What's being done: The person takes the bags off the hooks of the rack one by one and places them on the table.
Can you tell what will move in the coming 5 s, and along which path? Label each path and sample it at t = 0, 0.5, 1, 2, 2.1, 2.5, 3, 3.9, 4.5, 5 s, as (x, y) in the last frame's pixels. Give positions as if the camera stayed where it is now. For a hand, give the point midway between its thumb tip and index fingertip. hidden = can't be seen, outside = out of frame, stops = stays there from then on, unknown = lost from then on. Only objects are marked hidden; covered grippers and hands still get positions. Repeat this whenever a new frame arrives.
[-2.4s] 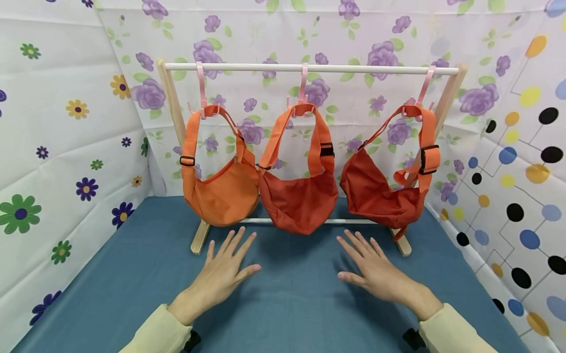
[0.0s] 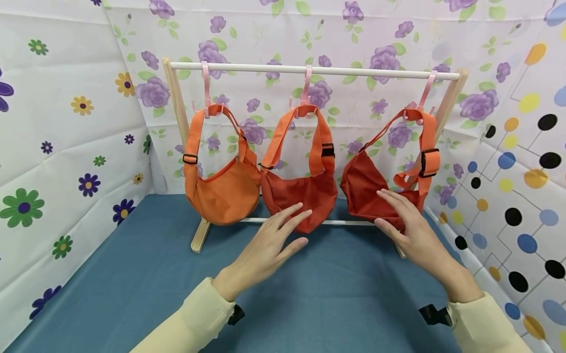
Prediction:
left hand: (306, 225) (314, 220) (320, 216) (331, 198) (331, 196) (334, 188) (340, 174) (347, 156) (351, 151) (358, 144)
right hand: (369, 206) (382, 195) (397, 182) (414, 162) (416, 162) (418, 157) (420, 154) (419, 144) (422, 132) (424, 114)

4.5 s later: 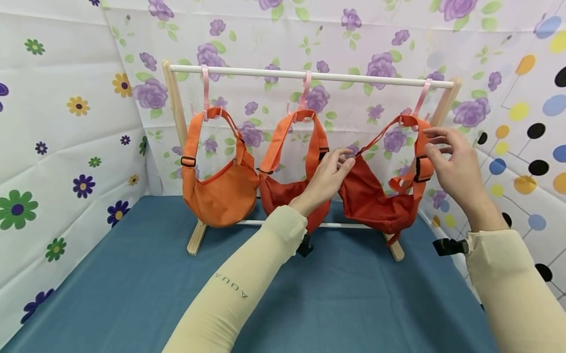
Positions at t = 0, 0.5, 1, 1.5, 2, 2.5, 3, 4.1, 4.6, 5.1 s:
pink plastic hook: (421, 101) (421, 101) (421, 101) (421, 101) (420, 103) (417, 105) (407, 103) (396, 102) stops
left hand: (348, 156) (355, 149) (356, 148) (356, 143) (357, 140) (355, 146) (349, 147) (361, 130) (367, 124) (368, 125)
right hand: (418, 138) (419, 120) (421, 101) (421, 88) (416, 83) (417, 86) (405, 84) (390, 85) stops

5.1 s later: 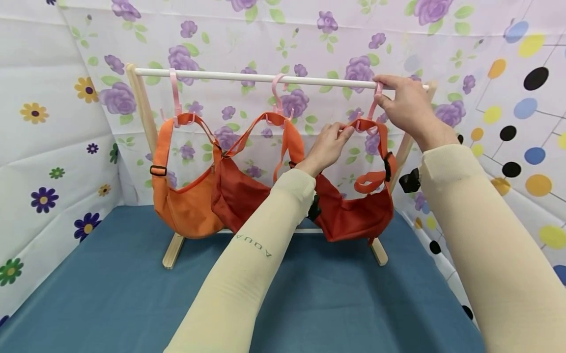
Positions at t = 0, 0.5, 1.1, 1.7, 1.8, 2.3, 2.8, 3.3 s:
dark red-orange waist bag with buckle strap: (352, 214) (349, 214) (345, 220) (346, 229) (346, 229) (344, 231) stops
left hand: (347, 129) (350, 119) (364, 118) (365, 122) (364, 123) (363, 128) stops
right hand: (368, 88) (368, 87) (368, 86) (369, 85) (368, 85) (382, 101) (378, 169) (368, 207)

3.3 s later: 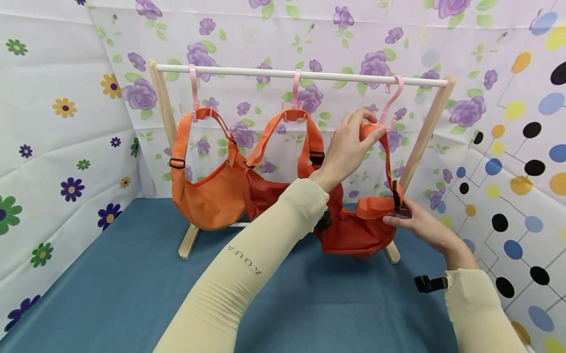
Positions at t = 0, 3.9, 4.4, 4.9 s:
dark red-orange waist bag with buckle strap: (356, 230) (398, 270) (401, 275) (403, 284)
left hand: (375, 126) (331, 243) (334, 248) (337, 254)
right hand: (381, 204) (433, 223) (437, 234) (439, 244)

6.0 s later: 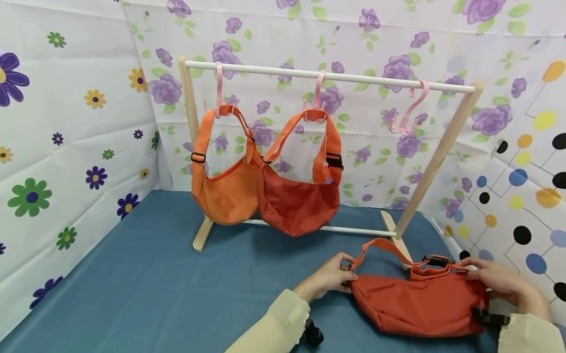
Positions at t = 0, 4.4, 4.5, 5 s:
left hand: (352, 267) (351, 262) (351, 261) (349, 256)
right hand: (450, 269) (457, 262) (456, 259) (430, 249)

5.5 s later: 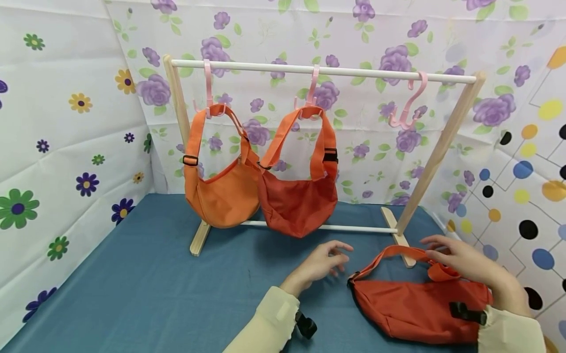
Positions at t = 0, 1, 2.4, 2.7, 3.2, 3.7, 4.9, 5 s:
left hand: (346, 252) (330, 224) (315, 208) (315, 209) (313, 206) (311, 199) (302, 174) (301, 170)
right hand: (414, 246) (390, 227) (366, 218) (361, 213) (356, 209) (345, 206) (342, 182) (341, 180)

